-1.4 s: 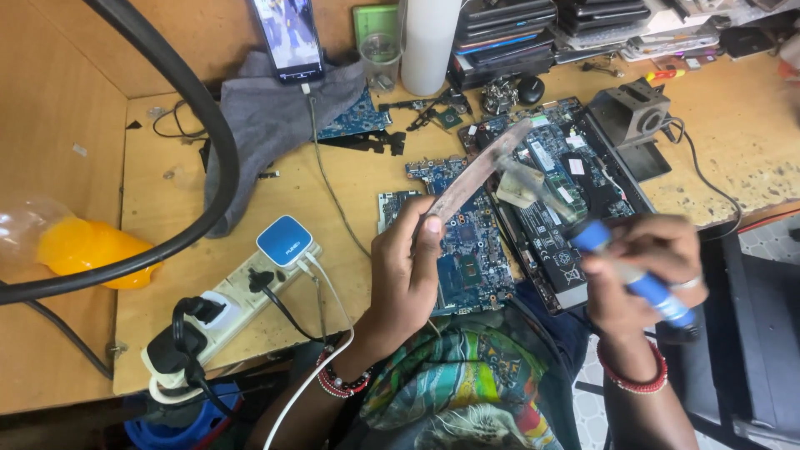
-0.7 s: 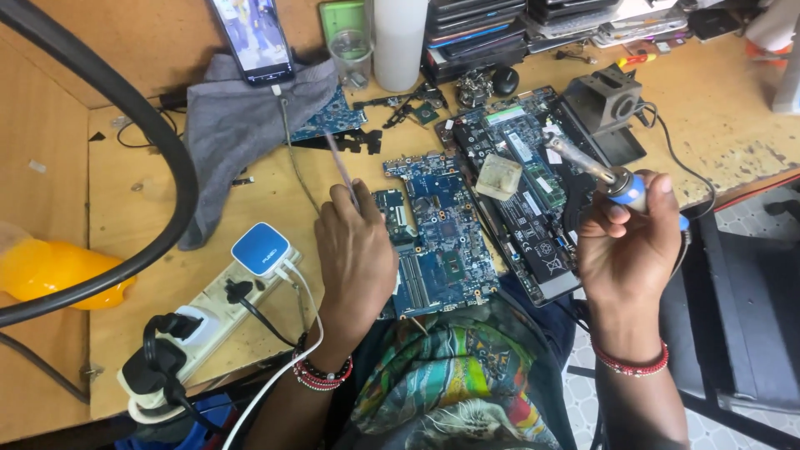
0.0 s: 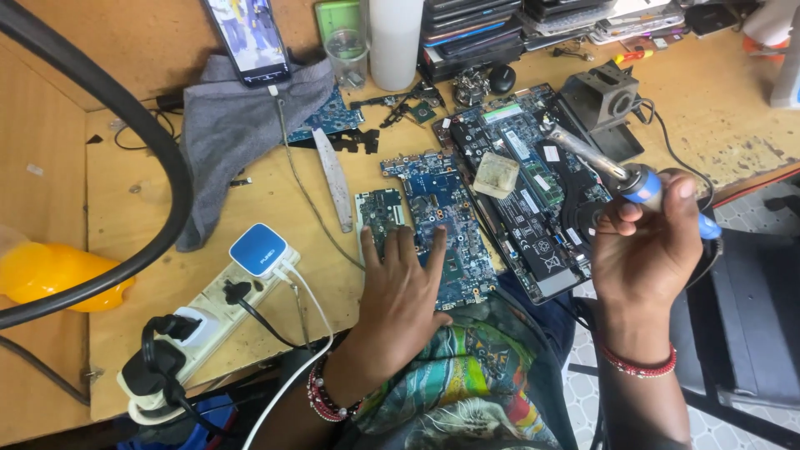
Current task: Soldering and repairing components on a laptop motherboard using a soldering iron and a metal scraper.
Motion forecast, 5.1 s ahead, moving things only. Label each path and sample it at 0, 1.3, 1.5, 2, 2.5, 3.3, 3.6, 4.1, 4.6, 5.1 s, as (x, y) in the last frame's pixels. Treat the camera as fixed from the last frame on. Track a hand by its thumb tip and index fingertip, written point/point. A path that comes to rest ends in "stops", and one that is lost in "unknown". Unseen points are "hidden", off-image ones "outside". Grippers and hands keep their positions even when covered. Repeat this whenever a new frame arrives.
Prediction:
blue-handled soldering iron: (639, 185) (652, 260) (643, 265) (654, 259) (669, 261) (695, 274) (648, 292) (641, 293) (631, 291) (637, 286)
large blue laptop motherboard: (444, 228) (485, 156) (484, 156) (493, 159) (490, 158) (503, 148) (485, 156) (499, 162) stops
left hand: (454, 318)/(441, 227) (370, 232)/(456, 205) (364, 237)/(450, 200) (360, 240)/(448, 197) (411, 309)/(456, 219) (488, 265)/(485, 226) (481, 263)/(465, 218) (473, 251)/(470, 225) stops
right hand: (684, 186)/(673, 189) (658, 301)/(692, 285) (653, 302)/(685, 289) (664, 294)/(699, 282) (685, 300)/(714, 285) (709, 325)/(735, 307) (649, 319)/(690, 325) (636, 313)/(674, 328) (627, 317)/(659, 325) (640, 311)/(670, 319)

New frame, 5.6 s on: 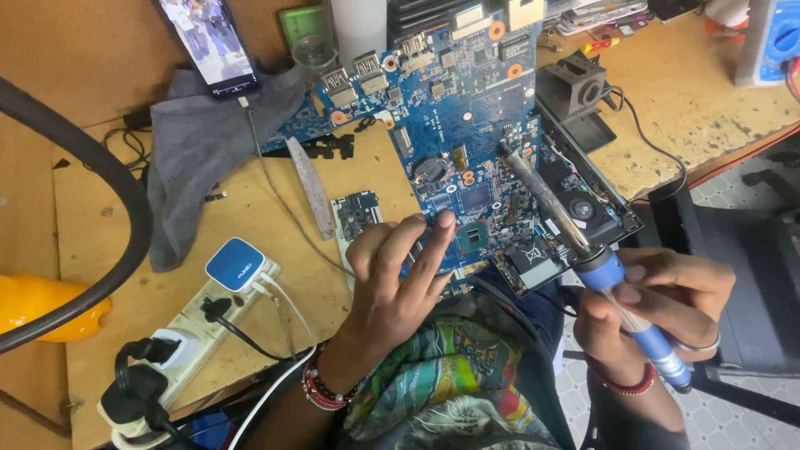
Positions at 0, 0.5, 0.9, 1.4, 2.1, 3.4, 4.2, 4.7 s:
blue-handled soldering iron: (600, 270) (603, 266) (604, 265) (605, 266) (602, 264) (600, 259) (604, 261) (669, 231)
large blue laptop motherboard: (465, 155) (467, 150) (471, 150) (470, 150) (470, 150) (466, 149) (435, 142) (345, 146)
left hand: (451, 257)/(446, 220) (452, 256)/(446, 217) (448, 247)/(448, 219) (453, 254)/(448, 218) (455, 260)/(448, 216) (453, 258)/(447, 217) (445, 244)/(402, 198) (414, 239)/(366, 176)
right hand: (599, 296)/(633, 300) (613, 295)/(643, 292) (610, 296)/(642, 291) (612, 294)/(644, 289) (609, 293)/(640, 292) (605, 289)/(635, 285) (623, 290)/(649, 284) (687, 263)/(704, 257)

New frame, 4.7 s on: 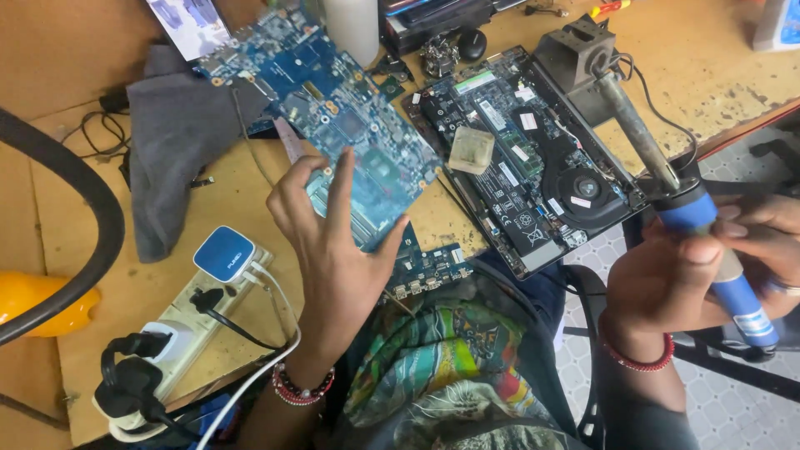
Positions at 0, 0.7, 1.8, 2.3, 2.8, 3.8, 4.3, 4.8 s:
blue-handled soldering iron: (688, 210) (650, 201) (646, 202) (628, 190) (616, 184) (513, 174) (488, 183) (483, 179)
large blue laptop motherboard: (335, 122) (395, 209) (411, 210) stops
left hand: (412, 222)/(358, 155) (441, 289)/(403, 224) (358, 219)/(350, 219) (367, 215)/(348, 216) (359, 218)/(353, 220) (401, 219)/(403, 190) (409, 221)/(405, 190) (418, 226)/(410, 189)
right hand: (708, 244)/(724, 237) (669, 237)/(683, 226) (656, 230)/(671, 223) (636, 219)/(660, 209) (629, 212)/(651, 204) (503, 177)/(514, 174) (479, 178)/(491, 165) (475, 173)/(489, 168)

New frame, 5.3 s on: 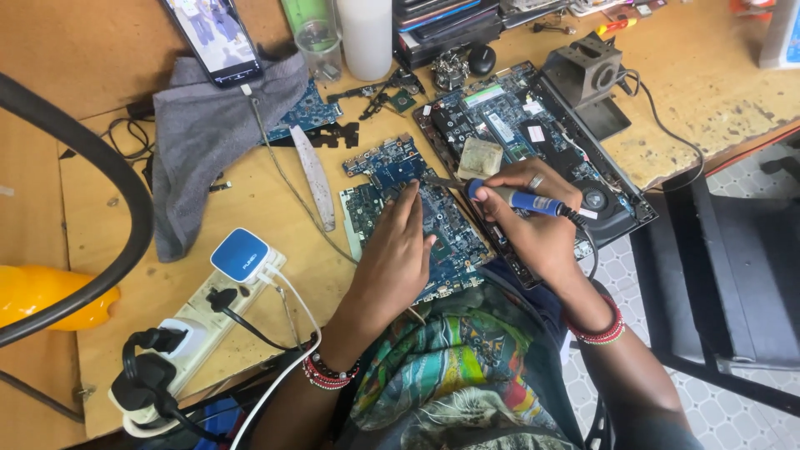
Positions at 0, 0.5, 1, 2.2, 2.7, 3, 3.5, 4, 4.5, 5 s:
blue-handled soldering iron: (488, 193) (488, 195) (486, 195) (515, 178) (573, 145) (609, 153) (678, 175) (666, 179) (638, 222) (604, 238)
large blue laptop motherboard: (432, 216) (432, 216) (432, 216) (420, 218) (414, 215) (396, 185) (390, 141) (437, 154) (459, 152) (461, 154)
left hand: (431, 238)/(420, 201) (434, 236)/(420, 197) (437, 237)/(421, 197) (446, 296)/(402, 234) (454, 295)/(414, 215) (464, 272)/(416, 187) (410, 227)/(359, 164) (420, 240)/(416, 181) (422, 246)/(411, 185) (419, 250)/(411, 191)
right hand: (480, 186)/(493, 180) (479, 191)/(489, 186) (479, 190)/(488, 187) (515, 180)/(528, 174) (554, 168)/(577, 172) (605, 166)/(620, 175) (662, 198)/(703, 216) (653, 228)/(687, 217) (636, 269)/(660, 260) (612, 269)/(640, 262)

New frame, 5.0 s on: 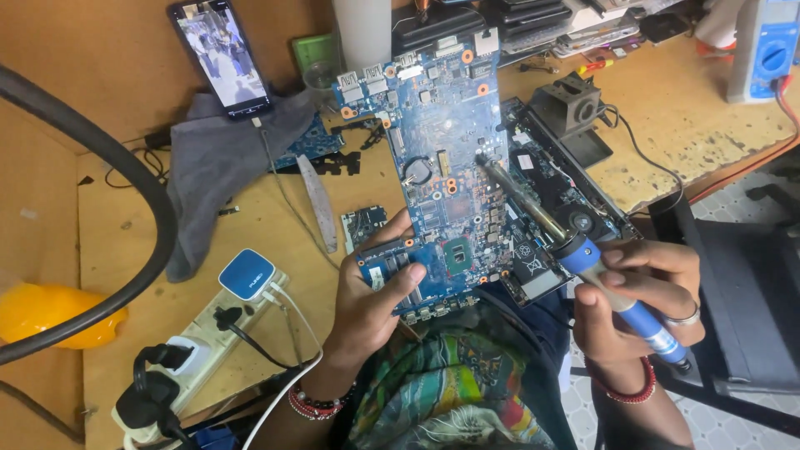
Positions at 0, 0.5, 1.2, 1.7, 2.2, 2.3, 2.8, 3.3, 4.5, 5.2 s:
right hand: (588, 286)/(613, 279) (586, 287)/(610, 280) (589, 294)/(611, 287) (596, 295)/(616, 286) (597, 293)/(615, 286) (594, 295)/(615, 288) (596, 294)/(616, 288) (598, 295)/(615, 286) stops

